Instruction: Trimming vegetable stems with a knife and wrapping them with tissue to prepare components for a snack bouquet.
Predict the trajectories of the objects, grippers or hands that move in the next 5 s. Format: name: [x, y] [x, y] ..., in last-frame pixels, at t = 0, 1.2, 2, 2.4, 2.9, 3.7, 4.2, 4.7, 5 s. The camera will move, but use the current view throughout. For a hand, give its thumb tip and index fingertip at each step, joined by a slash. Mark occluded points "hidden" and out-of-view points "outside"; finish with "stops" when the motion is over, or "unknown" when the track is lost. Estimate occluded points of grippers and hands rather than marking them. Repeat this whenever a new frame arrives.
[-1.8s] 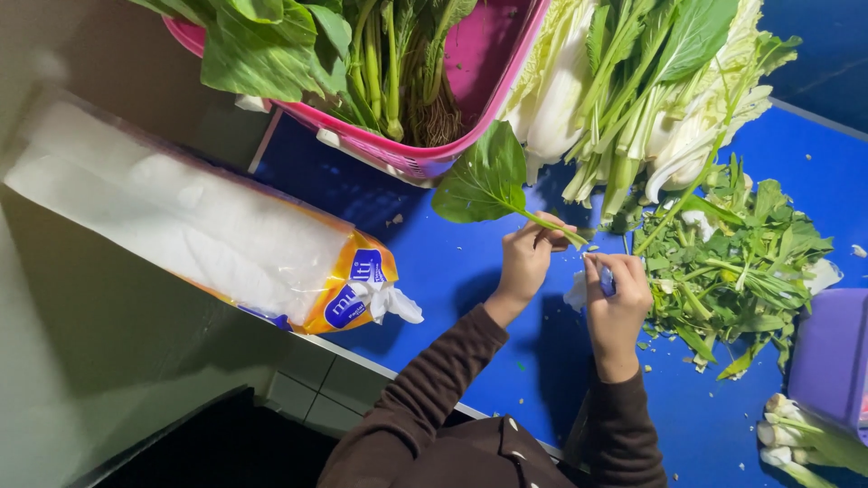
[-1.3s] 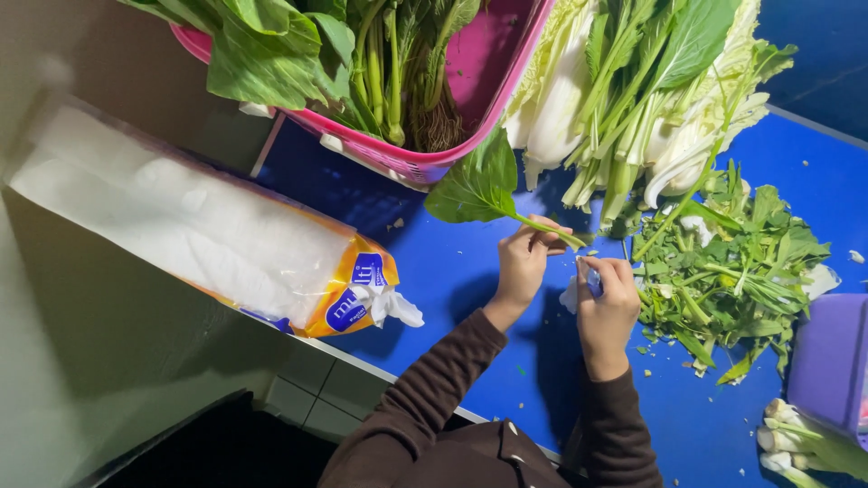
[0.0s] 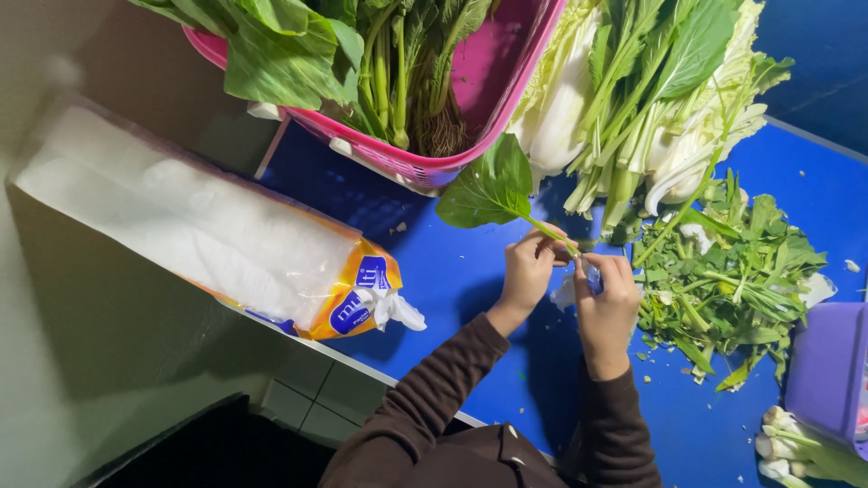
blue utility knife: [593, 277] [701, 375] [618, 333] [617, 332] [617, 328] [617, 327] [619, 331] [608, 356] [614, 334]
broad green leaf with pale stem: [503, 198] [631, 36] [659, 1] stops
branched leafy green stalk: hidden hidden hidden hidden hidden hidden [386, 22] [614, 230] [544, 295]
dark green leaf with curved stem: hidden hidden hidden hidden hidden [347, 39] outside [386, 229] [473, 262]
left hand: [559, 234]/[569, 237] [634, 137]/[610, 75] [442, 124]/[393, 122] [415, 131]/[369, 127] [409, 151]/[399, 132] [391, 138]/[384, 125] [416, 85]/[414, 47] [651, 254]/[665, 258] [554, 301]/[581, 310]
right hand: [579, 260]/[582, 258] [684, 350]/[686, 335] [627, 325]/[609, 294] [623, 325]/[606, 293] [623, 323]/[610, 290] [623, 325]/[612, 289] [622, 331]/[613, 294] [621, 338]/[609, 298] [621, 327]/[614, 299]

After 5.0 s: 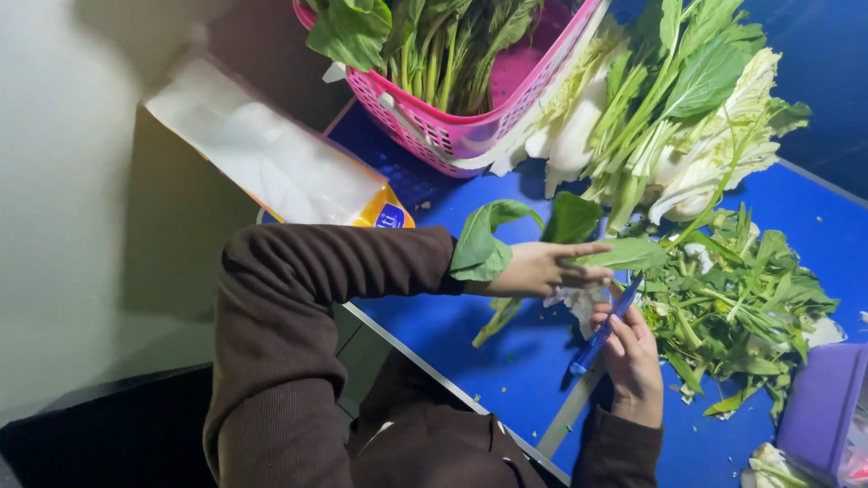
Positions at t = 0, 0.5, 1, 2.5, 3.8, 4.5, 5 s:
blue utility knife: [606, 325] [602, 332] [587, 323] [590, 323] [643, 274] [703, 245] [690, 250]
branched leafy green stalk: [542, 271] [511, 271] [511, 271] [511, 271] [559, 216] [623, 178] [628, 210]
dark green leaf with curved stem: [486, 237] [455, 199] stops
left hand: [548, 269]/[572, 282] [464, 311]/[474, 294] [430, 317]/[458, 285] [436, 309]/[454, 289] [596, 229]/[590, 188] [645, 152]/[664, 165] [661, 164]/[684, 162]
right hand: [612, 317]/[611, 295] [614, 306]/[605, 287] [608, 295]/[577, 280] [606, 298]/[584, 278] [624, 280]/[661, 242] [690, 263]/[723, 235] [684, 256]/[699, 236]

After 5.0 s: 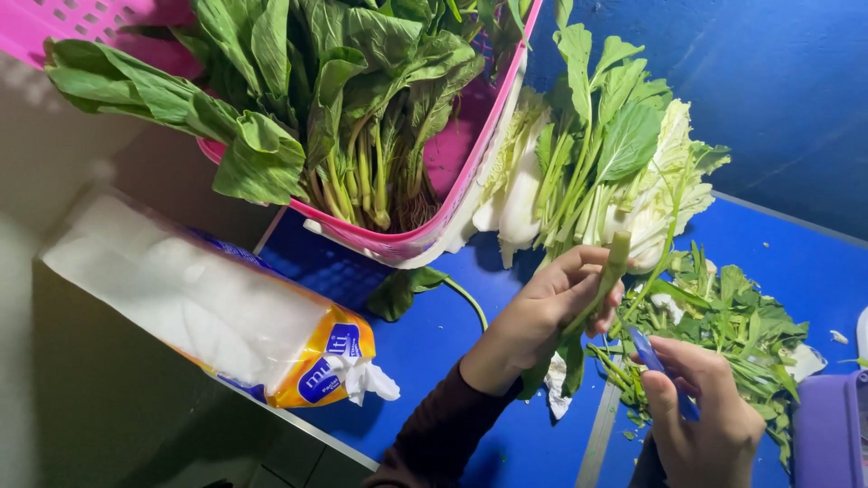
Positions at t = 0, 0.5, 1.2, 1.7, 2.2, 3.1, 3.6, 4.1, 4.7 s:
blue utility knife: [654, 361] [664, 347] [661, 355] [701, 351] [693, 350] [673, 344] [649, 348] [808, 373] [645, 319]
branched leafy green stalk: [580, 314] [574, 309] [585, 313] [605, 308] [594, 327] [575, 308] [548, 285] [582, 296] [571, 293]
left hand: [600, 277]/[624, 267] [577, 245]/[615, 243] [593, 269]/[618, 253] [621, 299]/[626, 259] [638, 323]/[660, 301] [583, 307]/[648, 298] [605, 308]/[617, 311] [596, 293]/[638, 268] [601, 284]/[607, 279]
right hand: [649, 370]/[658, 341] [663, 358]/[681, 340] [640, 363]/[675, 340] [652, 337]/[690, 296] [646, 323]/[696, 294] [640, 319]/[669, 289] [654, 365]/[632, 301] [776, 340]/[858, 298] [646, 335]/[639, 309]

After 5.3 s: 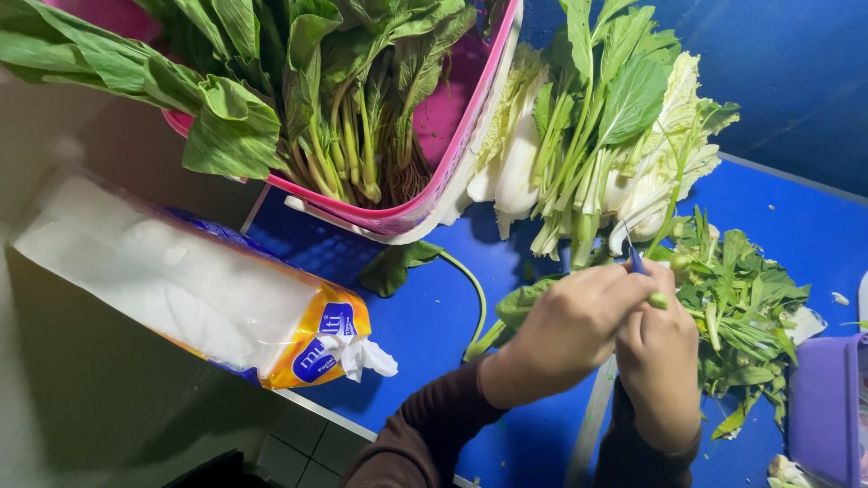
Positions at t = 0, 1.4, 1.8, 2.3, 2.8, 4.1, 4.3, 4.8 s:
blue utility knife: [637, 264] [784, 330] [764, 320] [743, 311] [755, 313] [704, 314] [707, 314] [772, 315]
branched leafy green stalk: [570, 301] [626, 296] [623, 297] [630, 309] [639, 304] [610, 285] stops
left hand: [630, 312]/[651, 296] [655, 307]/[662, 301] [659, 305]/[671, 291] [648, 299]/[657, 299] [650, 283]/[659, 290] [616, 305]/[609, 274] [622, 312]/[608, 275] [619, 306]/[602, 276]
right hand: [630, 295]/[626, 268] [740, 295]/[759, 282] [709, 296]/[724, 277] [697, 293]/[706, 272] [709, 297]/[718, 277] [672, 286]/[678, 265] [668, 286]/[675, 270] [739, 288]/[761, 289]

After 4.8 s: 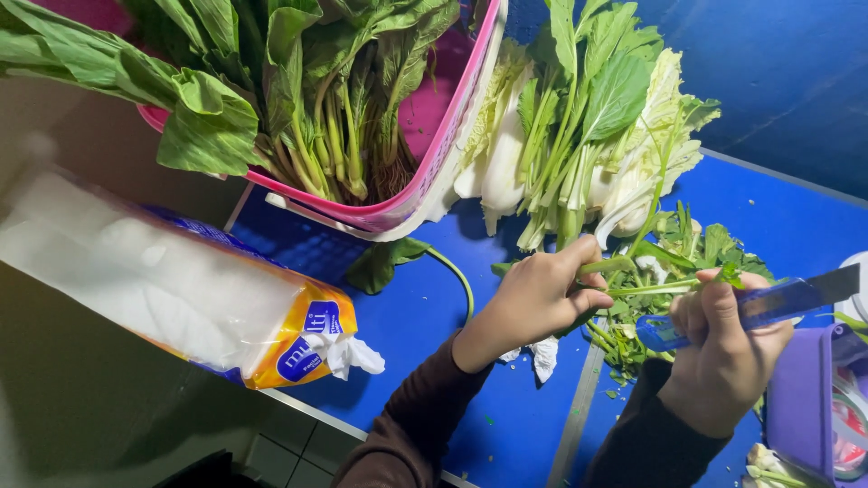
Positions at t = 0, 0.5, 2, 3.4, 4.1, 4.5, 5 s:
blue utility knife: [753, 308] [794, 303] [780, 316] [658, 264] [757, 257] [677, 255] [660, 259]
branched leafy green stalk: [597, 279] [557, 255] [561, 262] [565, 260] [538, 249] [542, 248] [546, 248]
left hand: [605, 300]/[588, 271] [570, 274]/[546, 251] [584, 286]/[548, 256] [576, 277]/[558, 254] [552, 268]/[530, 249] [556, 269]/[534, 246] [564, 271]/[538, 245]
right hand: [721, 282]/[743, 283] [767, 295]/[777, 267] [735, 278]/[720, 297] [661, 276]/[662, 251] [766, 264]/[748, 244] [686, 269]/[673, 241] [665, 276]/[655, 247]

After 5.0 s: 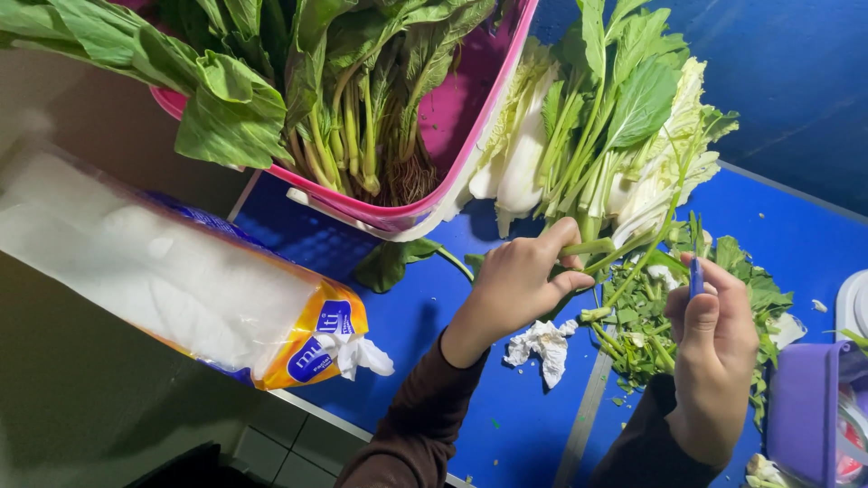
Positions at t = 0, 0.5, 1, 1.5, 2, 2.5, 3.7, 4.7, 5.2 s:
blue utility knife: [696, 275] [707, 293] [727, 312] [727, 303] [746, 311] [677, 290] [671, 314] [669, 322] hidden
branched leafy green stalk: [574, 258] [594, 283] [597, 303] [604, 292] [590, 281] [586, 289] [582, 282] [585, 301] [583, 300]
left hand: [591, 281]/[565, 254] [606, 310]/[592, 278] [581, 296]/[582, 281] [646, 300]/[646, 293] [618, 274]/[636, 262] [623, 278]/[629, 275] [623, 276]/[624, 282] [632, 309]/[646, 307] [630, 303]/[644, 301]
right hand: [704, 293]/[688, 261] [666, 280]/[691, 246] [680, 290]/[717, 253] [710, 298]/[737, 249] [790, 311]/[768, 249] [674, 312]/[693, 260] [675, 333]/[678, 306] [674, 342]/[672, 294] [728, 285]/[738, 255]

